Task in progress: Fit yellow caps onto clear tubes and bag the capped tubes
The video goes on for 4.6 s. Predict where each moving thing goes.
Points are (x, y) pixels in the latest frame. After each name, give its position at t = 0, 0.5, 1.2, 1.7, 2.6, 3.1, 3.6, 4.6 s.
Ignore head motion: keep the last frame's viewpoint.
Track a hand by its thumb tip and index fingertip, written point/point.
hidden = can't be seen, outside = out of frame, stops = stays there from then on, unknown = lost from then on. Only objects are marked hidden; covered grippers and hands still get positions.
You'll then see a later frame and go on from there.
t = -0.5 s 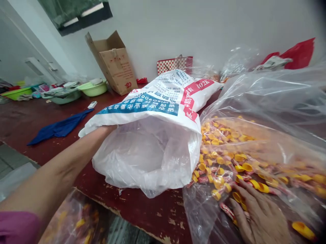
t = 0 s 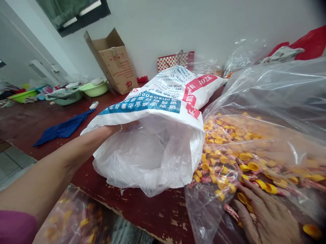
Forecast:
bunch of clear tubes: hidden hidden (138, 139) (143, 204) outside (159, 231) (169, 234) outside
yellow cap with pink insert: hidden hidden hidden hidden outside (174, 225) (181, 229) outside
right hand: (237, 203)/(237, 184) (238, 202)/(236, 185) (246, 201)/(256, 191) unknown

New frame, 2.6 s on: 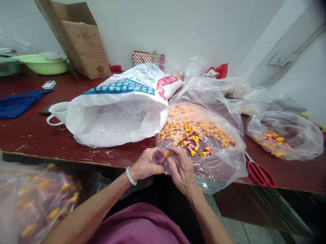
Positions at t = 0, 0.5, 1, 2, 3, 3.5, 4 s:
bunch of clear tubes: (158, 157) (144, 153) (149, 155) (147, 161) (149, 164) (150, 162) (151, 165)
yellow cap with pink insert: (166, 154) (152, 149) (156, 151) (154, 158) (156, 157) (157, 157) hidden
yellow cap with pink insert: hidden hidden (175, 151) hidden (147, 160) (148, 155) hidden
left hand: (167, 170)/(166, 161) (154, 164)/(153, 154) (155, 166)/(152, 155) (152, 172)/(153, 164) (153, 175)/(154, 164) (155, 172)/(155, 164) (159, 171)/(157, 166)
right hand: (172, 160)/(171, 150) (191, 150)/(191, 150) (171, 152)/(172, 145) (154, 154)/(149, 146) (157, 167)/(144, 162) (195, 147)/(193, 147) (155, 170)/(144, 162)

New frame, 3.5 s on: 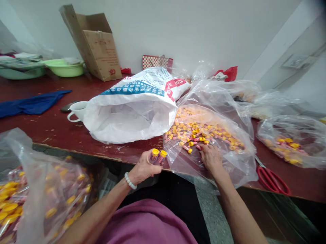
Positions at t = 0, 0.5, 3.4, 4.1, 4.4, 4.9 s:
yellow cap with pink insert: hidden hidden hidden hidden (203, 150) (170, 137)
left hand: (161, 168)/(161, 161) (165, 168)/(163, 163) (138, 116)/(138, 115) (145, 117)/(149, 117) (145, 117)/(149, 117) (142, 128)/(143, 119)
right hand: (200, 147)/(198, 148) (163, 165)/(152, 157) unknown

